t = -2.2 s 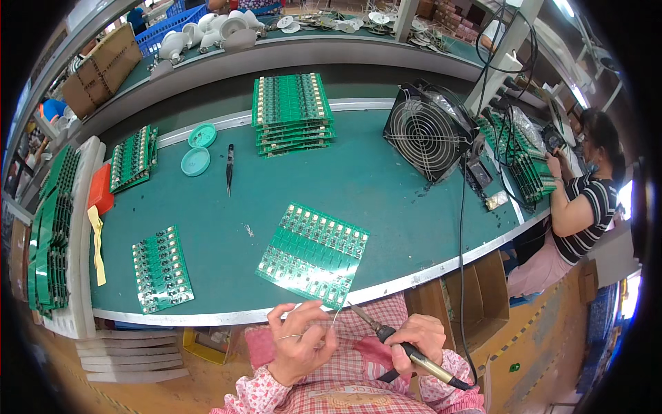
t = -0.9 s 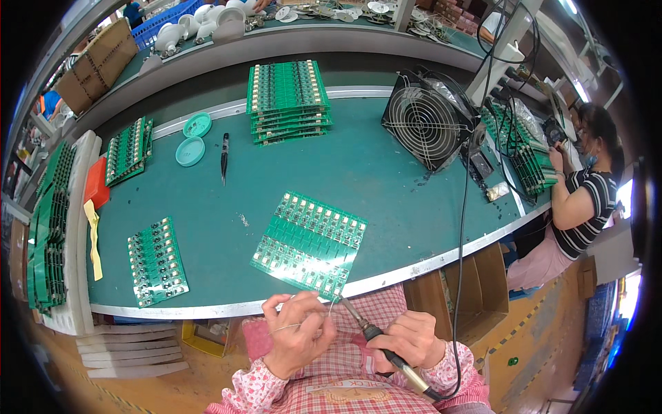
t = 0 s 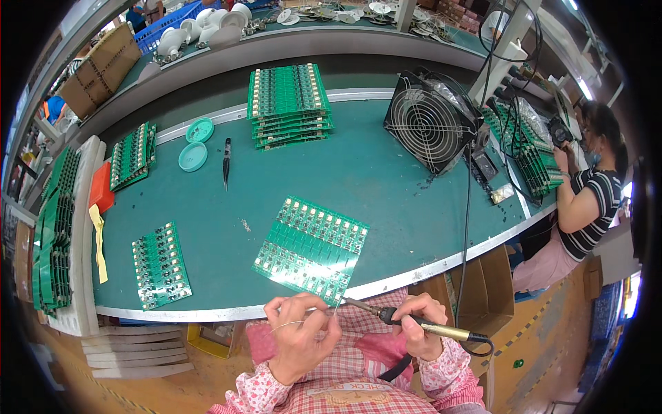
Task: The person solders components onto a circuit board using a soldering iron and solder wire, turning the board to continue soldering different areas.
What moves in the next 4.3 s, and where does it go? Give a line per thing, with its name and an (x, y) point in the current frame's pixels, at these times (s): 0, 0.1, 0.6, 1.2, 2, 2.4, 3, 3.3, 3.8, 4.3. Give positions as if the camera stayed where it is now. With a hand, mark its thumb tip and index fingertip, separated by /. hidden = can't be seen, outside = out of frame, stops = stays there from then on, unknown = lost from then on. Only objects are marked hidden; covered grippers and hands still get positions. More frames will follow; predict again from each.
green circuit board panel: (311, 249) (311, 249) (311, 249) (308, 249) (328, 234) (328, 234) (329, 238) (331, 240) (347, 273) (309, 257)
soldering iron: (416, 322) (416, 321) (423, 320) (381, 240) (417, 256) (416, 254) (416, 257) (419, 251) (434, 272) (507, 165)
solder wire: (303, 320) (303, 319) (300, 326) (284, 314) (260, 260) (259, 256) (260, 256) (260, 258) (296, 244) (253, 272)
left hand: (330, 321)/(323, 330) (331, 320)/(324, 329) (330, 321)/(321, 329) (330, 310)/(308, 312) (281, 268)/(272, 262) (280, 262)/(273, 254) (283, 261)/(275, 252) (276, 258)/(275, 251) (300, 254)/(309, 249) (259, 279)/(266, 271)
right hand: (400, 321)/(396, 315) (400, 319)/(396, 314) (413, 315)/(409, 312) (370, 245)/(372, 222) (393, 258)/(406, 235) (393, 258)/(407, 234) (393, 258)/(406, 236) (399, 258)/(412, 234) (410, 279)/(421, 253) (501, 152)/(497, 146)

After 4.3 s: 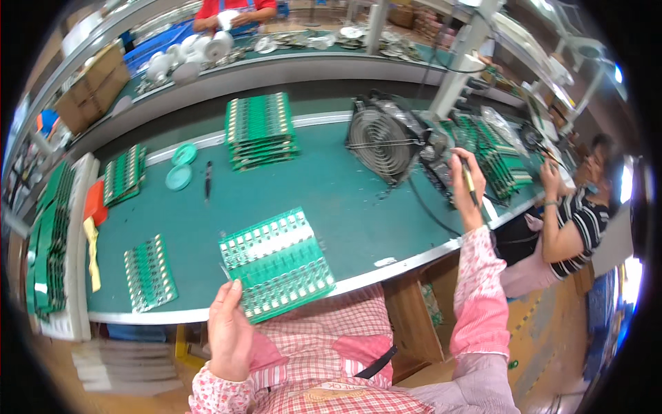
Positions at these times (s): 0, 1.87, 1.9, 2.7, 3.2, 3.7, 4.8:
green circuit board panel: (276, 264) (310, 264) (310, 264) (310, 264) (310, 264) (310, 264) (302, 265)
soldering iron: (463, 171) (438, 249) (436, 248) (395, 244) (303, 324) (322, 313) (347, 265)
solder wire: (229, 278) (261, 349) (252, 358) (91, 407) (268, 336) (297, 334) (242, 316)
left hand: (234, 284)/(240, 278) (116, 368)/(133, 372) (103, 370)/(119, 372) unknown
right hand: (455, 160)/(453, 155) (437, 250)/(429, 257) (432, 247)/(425, 255) (393, 246)/(387, 253) (292, 332)/(291, 329) (317, 331)/(309, 325) (338, 302)/(329, 266)

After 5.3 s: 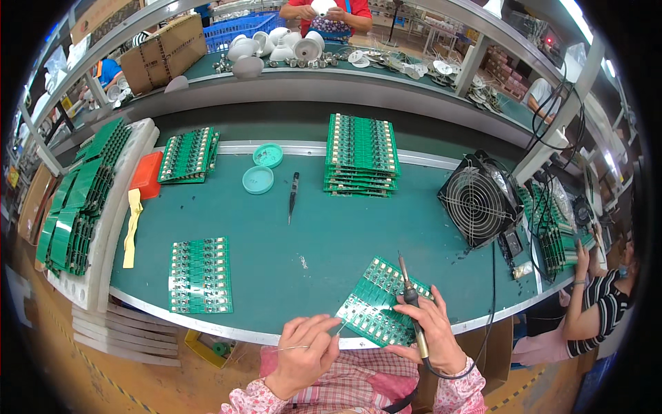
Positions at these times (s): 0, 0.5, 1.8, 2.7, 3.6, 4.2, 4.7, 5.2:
soldering iron: (415, 314) (422, 350) (379, 372) (423, 316) (415, 298) (428, 332) (401, 363) (393, 364)
right hand: (389, 348)/(399, 308) (397, 348)/(402, 337) (369, 361)/(364, 356) (415, 306)/(411, 312) (408, 289)/(402, 299) (428, 335)/(422, 325) (384, 356)/(385, 352) (377, 358)/(379, 353)

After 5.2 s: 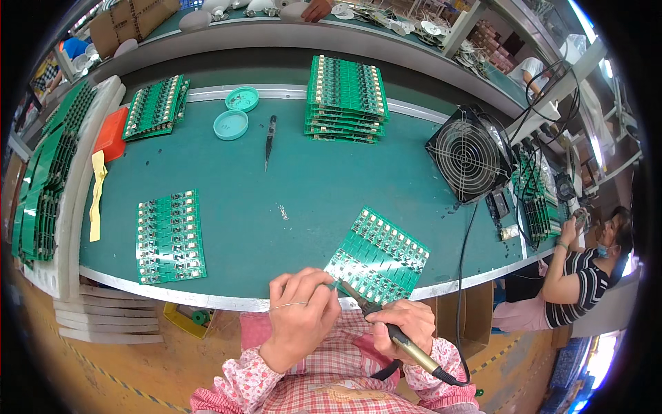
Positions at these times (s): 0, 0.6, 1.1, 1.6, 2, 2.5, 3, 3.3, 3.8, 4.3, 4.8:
soldering iron: (390, 329) (378, 340) (509, 253) (478, 267) (399, 305) (409, 289) (403, 332) (395, 331) (370, 345) (377, 340) (411, 334)
solder wire: (302, 303) (301, 302) (285, 308) (304, 319) (323, 333) (301, 314) (305, 314) (305, 316) (307, 313) (305, 311) (310, 313)
left hand: (328, 295)/(328, 295) (327, 294)/(326, 294) (313, 297)/(310, 301) (334, 309)/(331, 314) (344, 329)/(338, 330) (328, 306)/(322, 316) (328, 306)/(325, 308) (331, 306)/(327, 310) (333, 304)/(326, 309) (330, 304)/(326, 308) (337, 307)/(332, 311)
right hand: (372, 322)/(374, 317) (366, 331)/(364, 327) (507, 248)/(505, 241) (467, 266)/(467, 258) (377, 322)/(379, 313) (381, 302)/(397, 277) (379, 325)/(386, 318) (374, 323)/(383, 319) (354, 336)/(359, 329) (363, 329)/(365, 324) (390, 328)/(398, 323)

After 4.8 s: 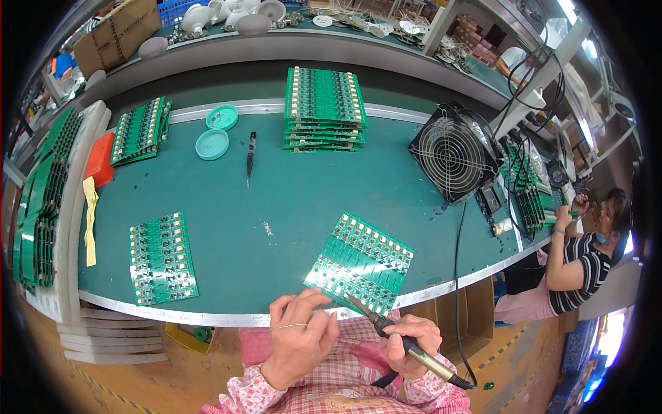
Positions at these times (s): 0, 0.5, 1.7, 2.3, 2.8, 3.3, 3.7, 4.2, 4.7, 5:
soldering iron: (404, 341) (394, 344) (418, 318) (393, 340) (407, 324) (498, 268) (508, 233) (435, 307) (410, 289) (407, 292)
solder wire: (303, 325) (304, 324) (303, 319) (303, 318) (301, 321) (277, 323) (288, 325) (290, 327) (293, 317) (294, 317)
left hand: (329, 317)/(324, 322) (329, 317)/(325, 321) (328, 315)/(325, 318) (328, 312)/(326, 315) (327, 314)/(324, 316) (305, 318)/(301, 325) (316, 318)/(310, 326) (319, 321)/(315, 326) (319, 317)/(314, 320) (322, 316)/(316, 321)
right hand: (383, 335)/(390, 330) (374, 335)/(383, 330) (396, 309)/(403, 308) (371, 332)/(381, 325) (384, 318)/(393, 310) (485, 254)/(490, 247) (502, 226)/(501, 218) (428, 301)/(424, 295) (401, 280)/(395, 287) (398, 283)/(393, 290)

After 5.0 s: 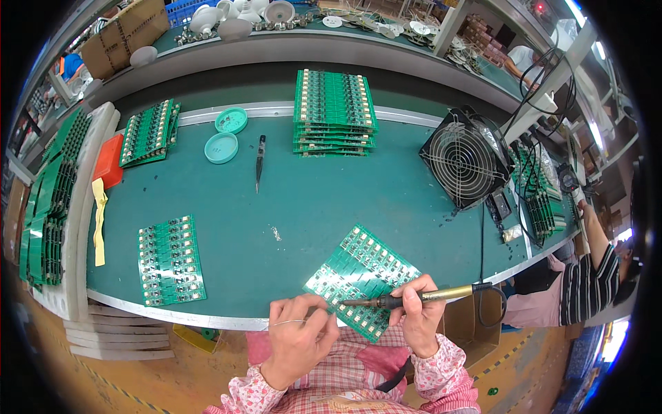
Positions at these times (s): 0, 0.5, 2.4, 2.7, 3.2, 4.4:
soldering iron: (414, 298) (415, 301) (407, 359) (401, 358) (389, 364) (407, 360)
solder wire: (301, 320) (299, 319) (308, 334) (309, 333) (309, 333) (316, 333)
left hand: (328, 320)/(323, 324) (325, 318)/(321, 321) (333, 329)/(327, 336) (334, 327)/(327, 336) (334, 326)/(327, 333) (340, 330)/(336, 335)
right hand: (405, 289)/(400, 296) (407, 293)/(401, 297) (389, 349)/(395, 345) (382, 349)/(387, 346) (373, 356)/(375, 351) (393, 355)/(399, 350)

